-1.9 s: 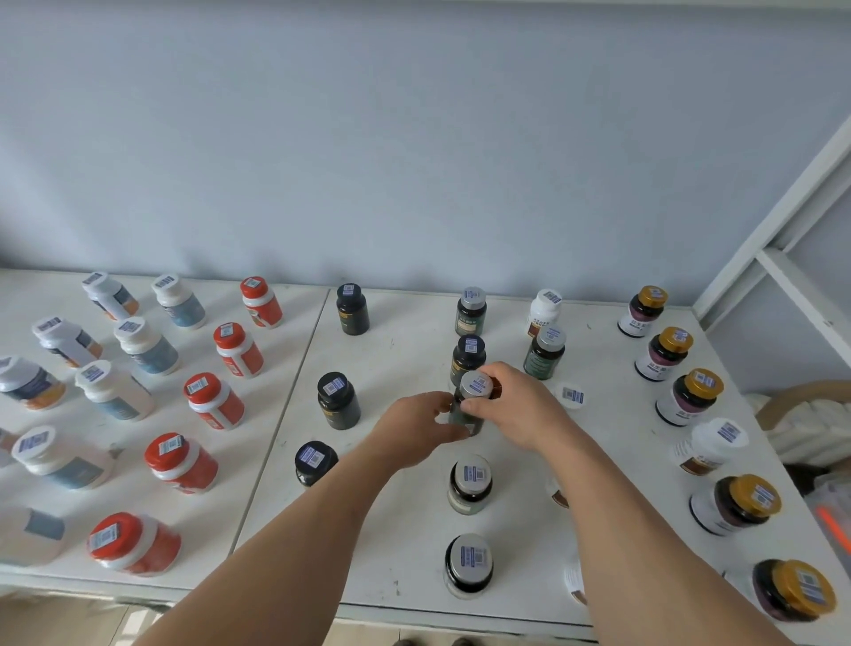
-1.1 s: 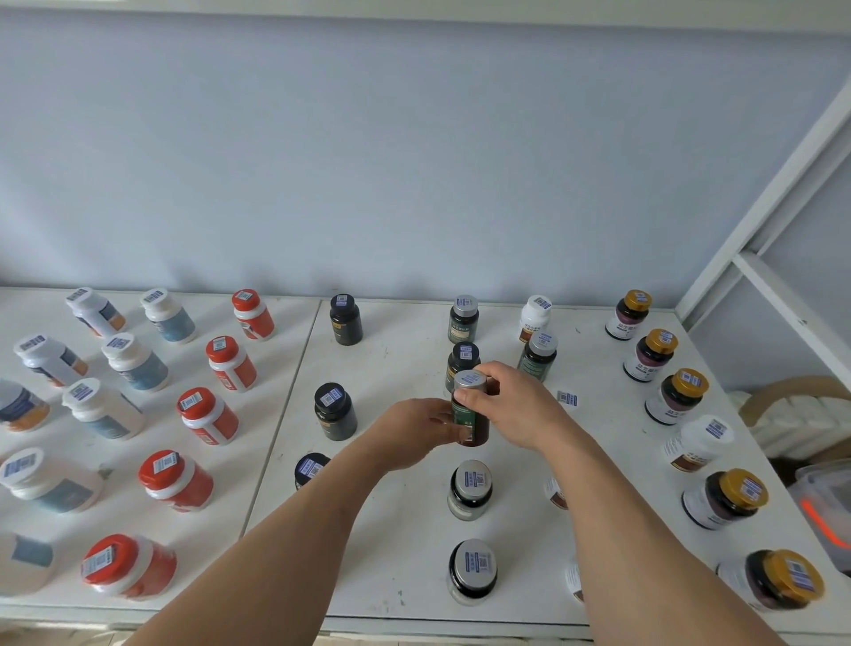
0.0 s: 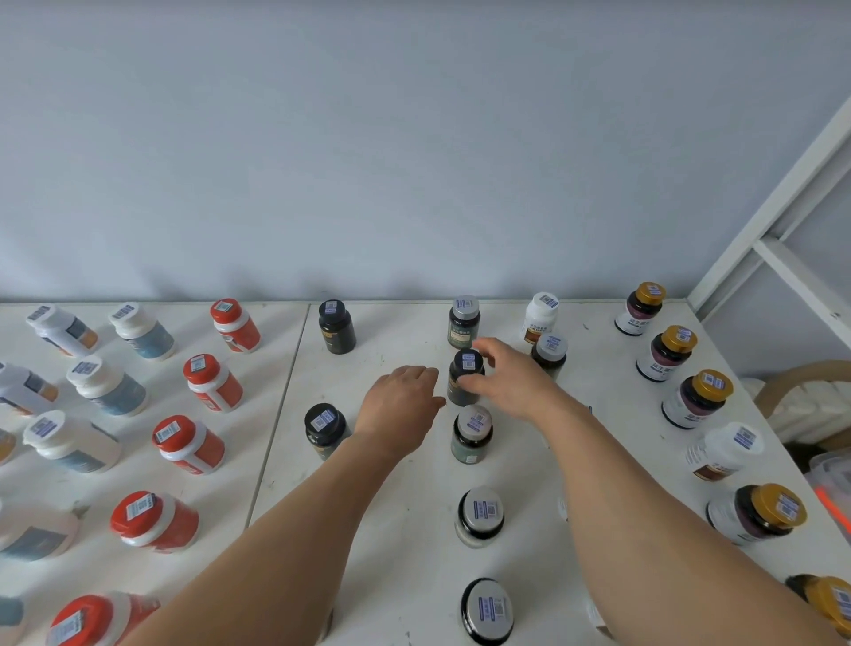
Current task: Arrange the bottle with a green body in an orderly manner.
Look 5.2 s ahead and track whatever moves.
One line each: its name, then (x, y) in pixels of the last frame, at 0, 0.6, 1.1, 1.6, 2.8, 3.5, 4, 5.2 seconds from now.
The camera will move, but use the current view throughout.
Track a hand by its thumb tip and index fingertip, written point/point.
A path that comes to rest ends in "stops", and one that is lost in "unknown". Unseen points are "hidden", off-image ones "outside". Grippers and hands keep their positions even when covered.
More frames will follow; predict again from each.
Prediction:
black bottle with black cap: (464, 376) (467, 348) (465, 342) (453, 348) (336, 368) stops
left hand: (442, 391)/(433, 371) (470, 375)/(460, 357) (466, 368)/(465, 353) (429, 356)/(417, 350) (306, 346)/(307, 340) (420, 327)/(414, 320) (460, 337)/(442, 313) (439, 346)/(428, 333)
right hand: (459, 378)/(469, 343) (451, 338)/(468, 328) (445, 323)/(467, 319) (437, 336)/(454, 320) (316, 363)/(339, 347) (451, 315)/(470, 282) (455, 310)/(465, 295) (445, 321)/(454, 297)

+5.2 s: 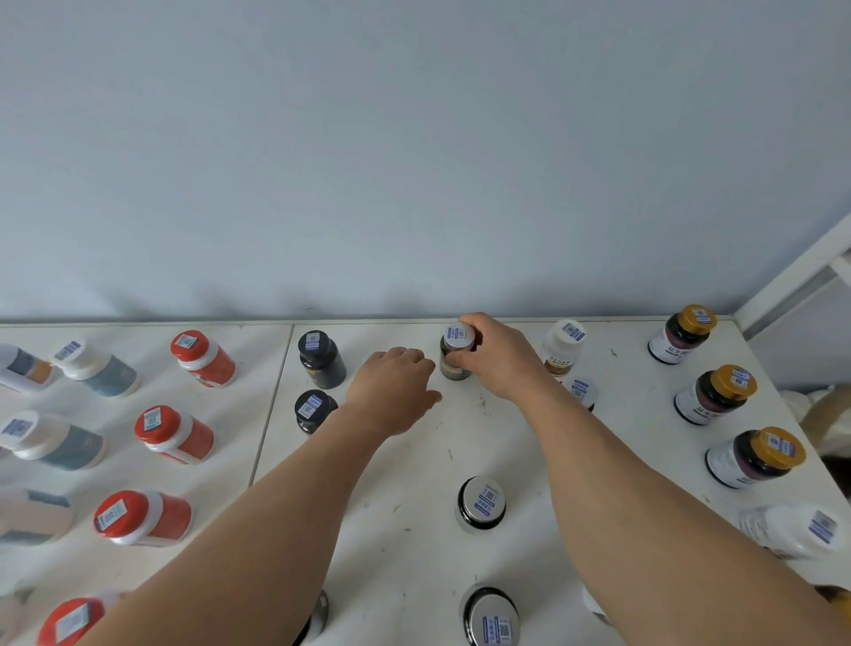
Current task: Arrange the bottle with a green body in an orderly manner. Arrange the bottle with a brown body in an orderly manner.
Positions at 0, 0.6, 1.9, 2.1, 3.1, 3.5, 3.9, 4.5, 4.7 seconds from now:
left hand: (441, 385)/(428, 365) (448, 389)/(432, 379) outside outside outside outside outside outside outside
right hand: (448, 357)/(459, 325) (474, 377)/(484, 373) outside outside outside outside outside outside outside

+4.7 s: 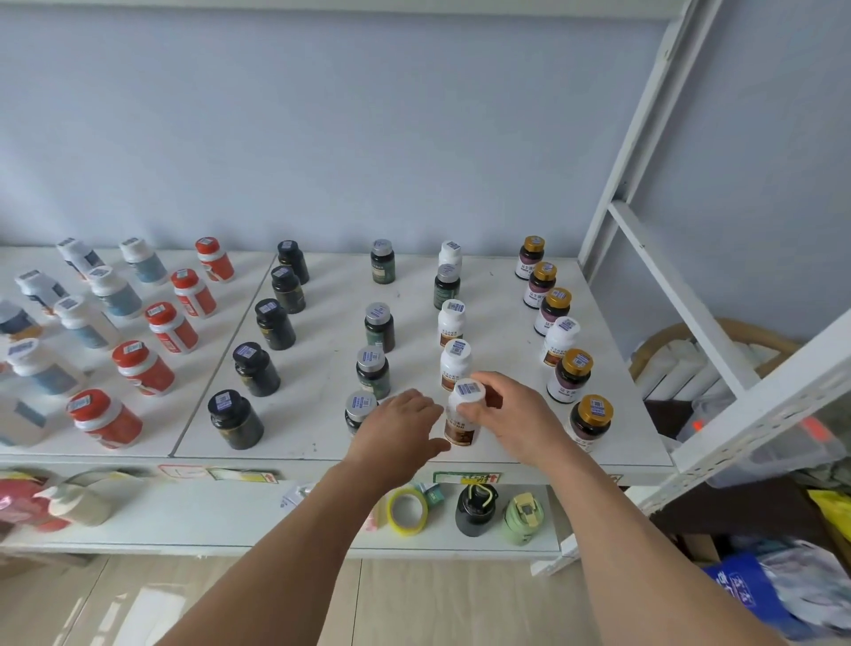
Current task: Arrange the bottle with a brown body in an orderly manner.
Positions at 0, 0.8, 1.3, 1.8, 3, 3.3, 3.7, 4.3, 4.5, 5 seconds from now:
white bottle with brown label: (455, 362) (455, 362) (457, 356) (459, 344) (457, 361) stops
white bottle with brown label: (451, 320) (451, 320) (451, 320) (451, 320) (451, 320) (451, 320) (453, 315) (462, 290) (462, 285) (455, 309)
left hand: (452, 435)/(442, 402) (442, 380)/(434, 356) (456, 369)/(434, 346) (456, 364)/(454, 347) (443, 356)/(439, 336) (440, 339)/(436, 319) (447, 319)/(438, 302) (462, 302)/(462, 298) (463, 299)/(466, 289) (446, 315)/(444, 292)
right hand: (462, 404)/(465, 378) (457, 352)/(469, 321) (450, 355)/(454, 329) (449, 320)/(459, 313) (448, 360)/(456, 338) (454, 320)/(470, 298) (450, 312)/(452, 293) (453, 272)/(463, 270) (455, 268)/(464, 268) (449, 308)/(457, 295)

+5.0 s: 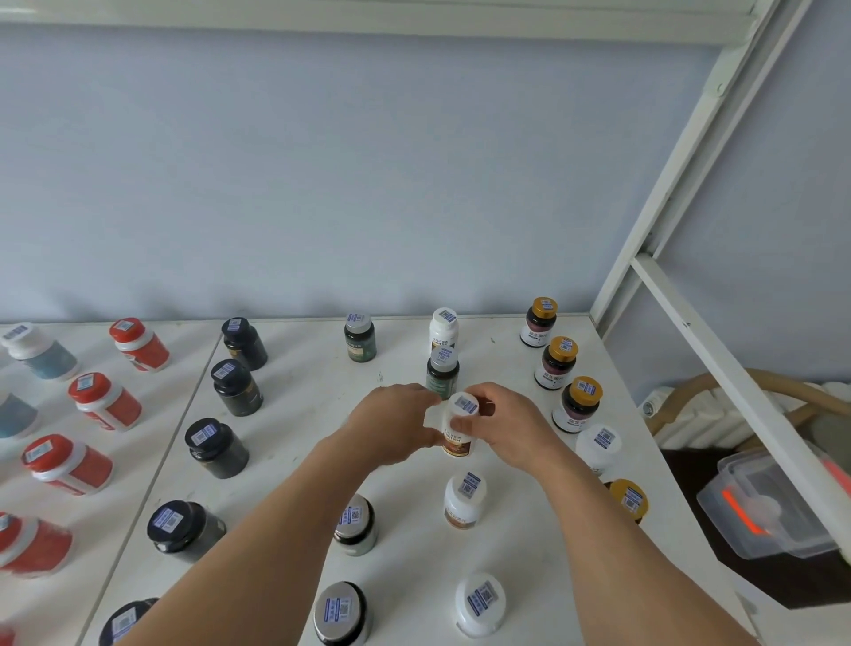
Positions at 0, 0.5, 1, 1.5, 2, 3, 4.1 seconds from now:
green bottle with silver cap: (441, 370) (441, 370) (441, 367) (442, 340) (437, 336) (363, 374) (362, 386)
left hand: (447, 430)/(441, 389) (432, 403)/(426, 369) (432, 380)/(418, 351) (443, 372)/(436, 356) (437, 368)/(439, 354) (335, 361)/(330, 360) (403, 327)/(398, 320)
right hand: (451, 421)/(458, 397) (449, 375)/(464, 345) (439, 367)/(437, 338) (425, 321)/(442, 314) (419, 308)/(445, 311) (347, 368)/(372, 356) (434, 326)/(444, 296)

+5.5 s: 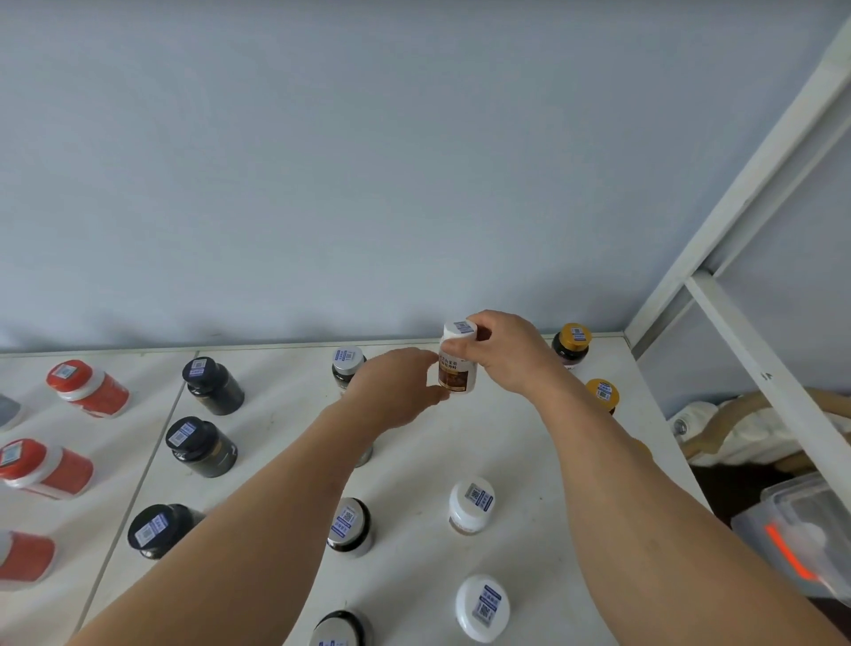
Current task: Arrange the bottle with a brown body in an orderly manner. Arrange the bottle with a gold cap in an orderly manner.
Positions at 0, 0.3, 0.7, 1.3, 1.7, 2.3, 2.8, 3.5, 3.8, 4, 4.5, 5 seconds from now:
white bottle with brown label: (457, 356) (451, 379) (451, 388) stops
left hand: (447, 383)/(439, 357) (433, 393)/(422, 377) (434, 401)/(420, 387) (477, 483)/(463, 455) outside/(547, 600) outside outside outside outside outside outside outside
right hand: (445, 340)/(460, 339) (440, 375)/(449, 360) (442, 386)/(462, 345) (492, 485)/(493, 453) (604, 640)/(593, 582) outside outside outside outside outside outside outside

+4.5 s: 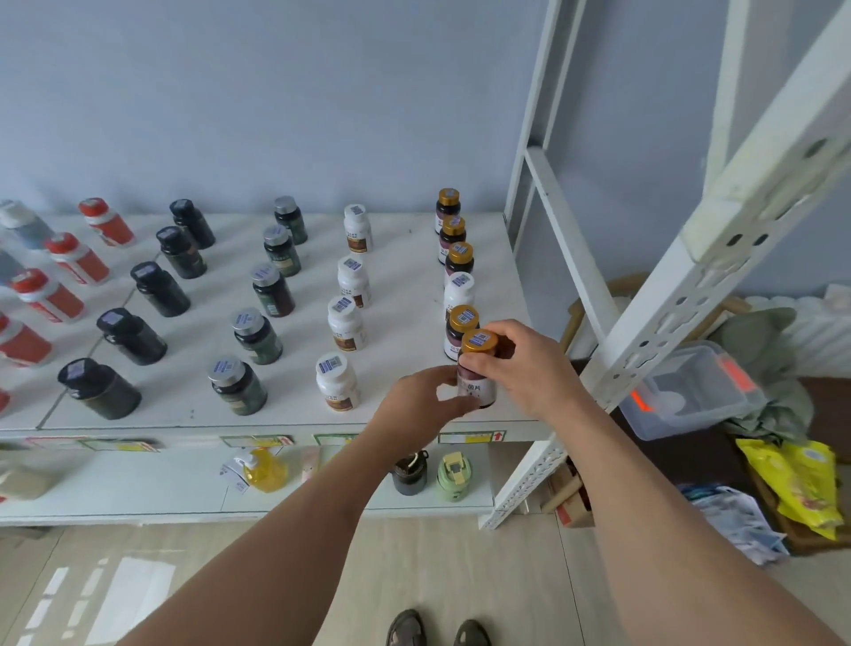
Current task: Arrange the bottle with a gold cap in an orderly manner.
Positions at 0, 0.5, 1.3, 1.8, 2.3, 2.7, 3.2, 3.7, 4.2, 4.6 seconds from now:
dark bottle with gold cap: (460, 330) (460, 330) (460, 330) (463, 329) (459, 311) (460, 307) (464, 322) (466, 330) stops
white bottle with brown label: (459, 290) (459, 290) (459, 290) (459, 290) (459, 290) (459, 290) (459, 290) (459, 290) (456, 276) (454, 267)
left hand: (476, 394)/(468, 370) (478, 394)/(473, 371) (446, 375)/(436, 343) (444, 340)/(434, 313) (457, 328)/(451, 312) (455, 323)/(451, 306) (445, 322)/(438, 295) (442, 311)/(434, 286) (451, 296)/(449, 282) (452, 282)/(451, 276)
right hand: (461, 353)/(478, 332) (463, 345)/(483, 332) (455, 367)/(469, 335) (451, 325)/(460, 295) (442, 288)/(461, 271) (442, 281)/(461, 268) (450, 315)/(461, 291) (452, 276)/(473, 260) (444, 260)/(457, 256) (443, 234)/(458, 248)

